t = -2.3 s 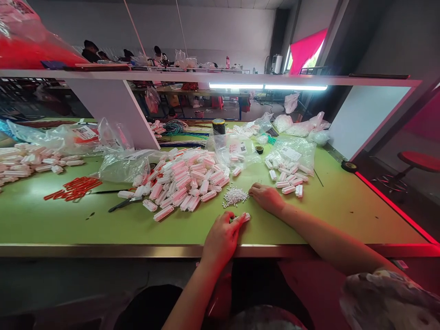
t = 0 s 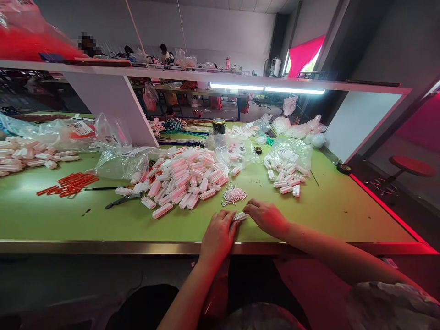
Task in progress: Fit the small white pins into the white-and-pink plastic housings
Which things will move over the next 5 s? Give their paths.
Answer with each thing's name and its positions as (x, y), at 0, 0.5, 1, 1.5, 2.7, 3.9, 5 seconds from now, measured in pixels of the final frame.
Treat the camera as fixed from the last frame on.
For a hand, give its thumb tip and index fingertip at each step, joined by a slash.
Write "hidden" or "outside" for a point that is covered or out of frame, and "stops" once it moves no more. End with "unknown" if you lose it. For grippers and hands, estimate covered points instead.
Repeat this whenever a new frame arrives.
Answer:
right hand: (247, 212)/(245, 214) (247, 213)/(245, 216) (247, 217)/(245, 218) (251, 195)/(249, 196) (243, 215)/(244, 217) (247, 196)/(246, 199) (262, 183)/(261, 183)

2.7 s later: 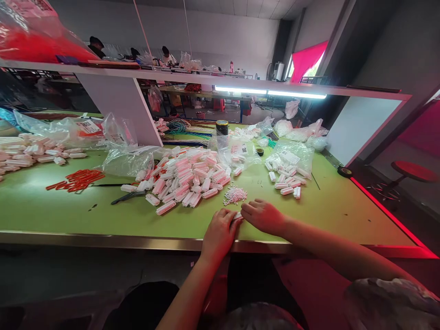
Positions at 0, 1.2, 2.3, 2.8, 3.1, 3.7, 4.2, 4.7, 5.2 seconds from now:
left hand: (239, 218)/(240, 216) (238, 218)/(239, 210) (237, 220)/(245, 209) (239, 219)/(247, 211) (240, 219)/(247, 210) (237, 218)/(236, 214) stops
right hand: (244, 214)/(245, 216) (249, 196)/(247, 199) (264, 183)/(263, 184) (254, 192)/(255, 194) (248, 197)/(248, 195) (244, 208)/(242, 213) (243, 214)/(241, 216) (245, 208)/(240, 213) (242, 217)/(240, 217)

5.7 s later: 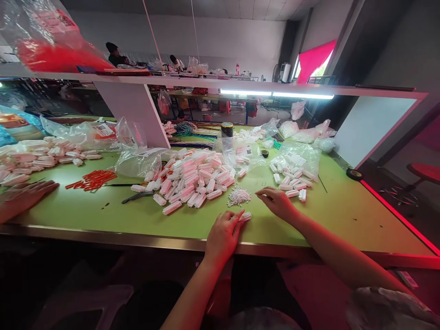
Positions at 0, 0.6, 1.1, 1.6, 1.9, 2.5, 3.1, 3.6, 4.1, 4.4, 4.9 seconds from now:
right hand: (259, 195)/(255, 196) (253, 197)/(251, 198) (251, 203)/(248, 205) (247, 216)/(246, 218) (251, 207)/(247, 207) (253, 193)/(250, 193) (250, 208)/(246, 213) (246, 214)/(247, 216) (254, 199)/(249, 201) (255, 198)/(252, 200) (256, 197)/(254, 199)

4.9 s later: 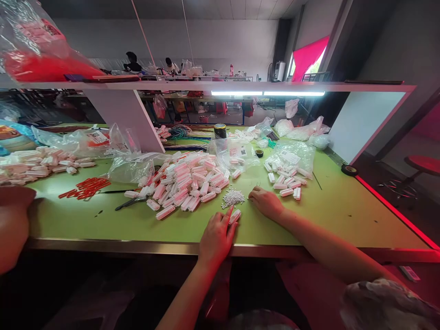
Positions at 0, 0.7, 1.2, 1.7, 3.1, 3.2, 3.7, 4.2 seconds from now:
left hand: (234, 222)/(233, 206) (236, 226)/(234, 209) (236, 230)/(237, 214) (242, 232)/(239, 222) (235, 220)/(235, 215) stops
right hand: (251, 197)/(249, 200) (248, 202)/(246, 205) (247, 205)/(246, 208) (249, 205)/(247, 208) (243, 207)/(241, 211) (243, 207)/(241, 211) (243, 209)/(240, 212) (243, 218)/(240, 216)

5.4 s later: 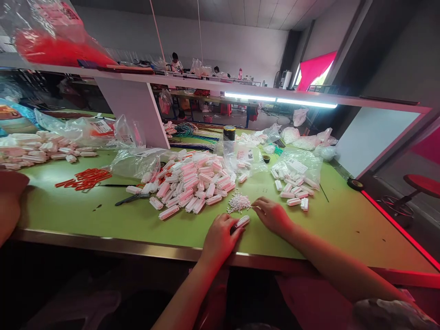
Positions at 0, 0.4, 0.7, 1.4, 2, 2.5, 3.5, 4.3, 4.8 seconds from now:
left hand: (240, 228)/(241, 224) (240, 228)/(241, 223) (240, 227)/(242, 223) (238, 230)/(246, 219) (240, 226)/(241, 215) (240, 227)/(240, 222) (238, 229)/(248, 219) (238, 227)/(245, 215) (239, 227)/(248, 218)
right hand: (254, 209)/(250, 210) (251, 210)/(248, 213) (250, 211)/(252, 212) (249, 213)/(251, 213) (247, 214)/(247, 219) (249, 216)/(245, 220) (255, 204)/(252, 206) (256, 207)/(255, 209) (252, 207)/(250, 208)

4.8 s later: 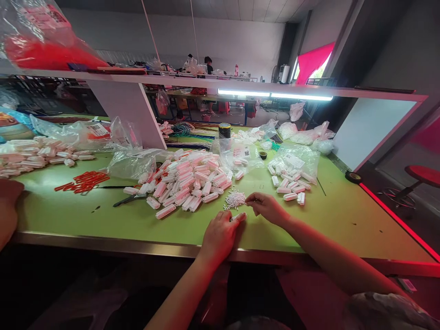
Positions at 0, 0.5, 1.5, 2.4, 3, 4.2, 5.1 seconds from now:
right hand: (248, 203)/(246, 204) (244, 211)/(241, 215) (252, 198)/(250, 201) (244, 212)/(241, 217) (252, 201)/(248, 202) (252, 205)/(249, 209) (245, 211)/(243, 215)

